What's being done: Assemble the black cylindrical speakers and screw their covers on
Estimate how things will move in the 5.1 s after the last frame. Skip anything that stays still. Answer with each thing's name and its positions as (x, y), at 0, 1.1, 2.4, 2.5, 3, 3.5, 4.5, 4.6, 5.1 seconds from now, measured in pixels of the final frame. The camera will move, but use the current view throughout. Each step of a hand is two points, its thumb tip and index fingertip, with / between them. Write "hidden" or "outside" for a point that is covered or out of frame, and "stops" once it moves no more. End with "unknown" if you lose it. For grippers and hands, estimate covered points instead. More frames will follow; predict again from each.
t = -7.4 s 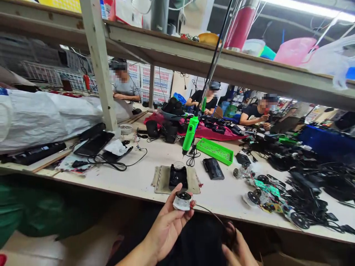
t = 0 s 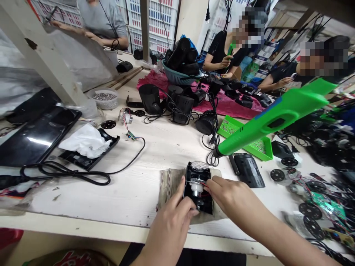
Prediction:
wired speaker module with power cord: (197, 187) (200, 191) (202, 191) (202, 191) (202, 191) (203, 191) (204, 190) (204, 189) (201, 190)
left hand: (189, 208)/(193, 217) (193, 212)/(194, 219) (194, 209)/(192, 213) (194, 209)/(192, 213) (195, 211)/(194, 217) (193, 211)/(194, 208) (201, 213)/(208, 207) (201, 214)/(207, 209) (200, 212)/(206, 209)
right hand: (213, 188)/(211, 196) (226, 196)/(218, 191) (235, 208)/(232, 197) (230, 204)/(225, 194) (229, 204)/(225, 196) (215, 210)/(210, 214) (237, 205)/(233, 209) (232, 198)/(227, 206) (233, 213)/(224, 202)

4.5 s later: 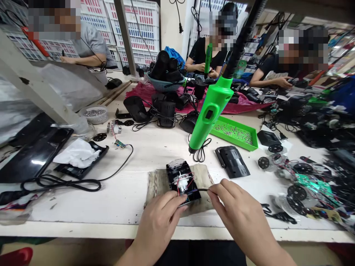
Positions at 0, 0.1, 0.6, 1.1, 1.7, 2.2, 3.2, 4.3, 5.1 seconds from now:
left hand: (181, 204)/(187, 197) (181, 204)/(187, 200) (182, 204)/(186, 200) (185, 208)/(189, 201) (184, 207)/(188, 203) (180, 204)/(185, 200) (176, 204)/(183, 200) (175, 205)/(184, 201) (174, 206)/(187, 189)
right hand: (211, 191)/(210, 197) (208, 187)/(205, 194) (209, 200)/(203, 192) (197, 195)/(195, 199) (202, 205)/(194, 197) (201, 208)/(193, 196) (202, 198)/(195, 197) (203, 201)/(198, 194) (192, 175)/(189, 178)

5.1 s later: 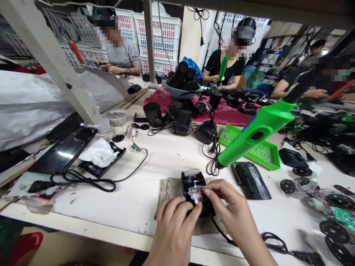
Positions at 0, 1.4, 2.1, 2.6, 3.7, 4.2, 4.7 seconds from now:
black speaker housing half with bracket: (197, 194) (197, 201) (198, 203) (194, 201) (196, 206) (190, 210) (190, 209)
wired speaker module with power cord: (196, 195) (199, 200) (198, 202) (194, 202) hidden hidden hidden
curved black speaker cover: (251, 181) (251, 181) (249, 180) (266, 185) (215, 205) (213, 207) (210, 210)
left hand: (186, 222)/(202, 205) (177, 179)/(189, 175) (178, 181)/(197, 182) (173, 178)/(195, 182) (171, 187)/(196, 179) (168, 184)/(200, 180) (210, 209)/(194, 182)
right hand: (209, 191)/(205, 194) (219, 209)/(210, 194) (246, 190)/(262, 174) (265, 198)/(280, 185) (214, 231)/(227, 192) unknown

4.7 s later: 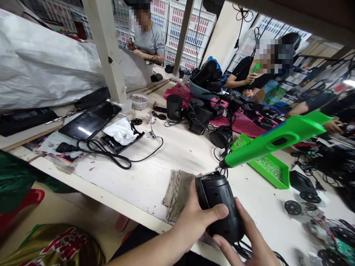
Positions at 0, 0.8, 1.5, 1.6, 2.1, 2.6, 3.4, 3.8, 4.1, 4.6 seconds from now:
black speaker housing half with bracket: (204, 202) (203, 201) (204, 198) (205, 199) (203, 201) (204, 199) (204, 196) (205, 201) (215, 210) (225, 217)
curved black speaker cover: (222, 208) (223, 208) (225, 207) (226, 207) (225, 212) (225, 208) (219, 201) (221, 207) (238, 222) (248, 227)
left hand: (230, 207)/(207, 179) (234, 208)/(212, 185) (232, 199)/(213, 181) (230, 199)/(211, 180) (234, 210)/(215, 185) (231, 199)/(212, 183) (210, 185)/(209, 181) (215, 195)/(203, 181) (228, 216)/(205, 180) (250, 245)/(221, 189)
right hand: (222, 233)/(238, 200) (221, 232)/(235, 200) (223, 230)/(237, 199) (222, 231)/(238, 199) (218, 238)/(238, 207) (218, 232)/(235, 202) (230, 227)/(227, 233) (242, 232)/(235, 220) (238, 248)/(226, 207) (259, 252)/(233, 204)

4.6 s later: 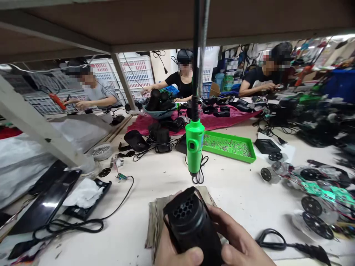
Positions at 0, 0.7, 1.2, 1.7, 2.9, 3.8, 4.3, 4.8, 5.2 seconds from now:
black speaker housing half with bracket: (190, 229) (196, 223) (182, 211) (185, 211) (197, 214) (194, 226) (192, 224) (189, 235) (190, 239)
curved black speaker cover: (195, 231) (201, 223) (186, 206) (189, 207) (196, 220) (193, 235) (192, 232) (190, 243) (190, 250)
left hand: (198, 249)/(187, 200) (216, 247)/(200, 205) (185, 202)/(193, 202) (186, 201)/(195, 203) (180, 251)/(162, 183) (189, 250)/(184, 206) (188, 245)/(184, 203) (180, 254)/(178, 214) outside/(179, 224)
right hand: (220, 247)/(204, 208) (213, 213)/(203, 201) (205, 204)/(206, 193) (215, 230)/(214, 236) (218, 253)/(207, 204) (210, 254)/(203, 208) (208, 254)/(201, 208) outside/(200, 208) (206, 257)/(200, 213)

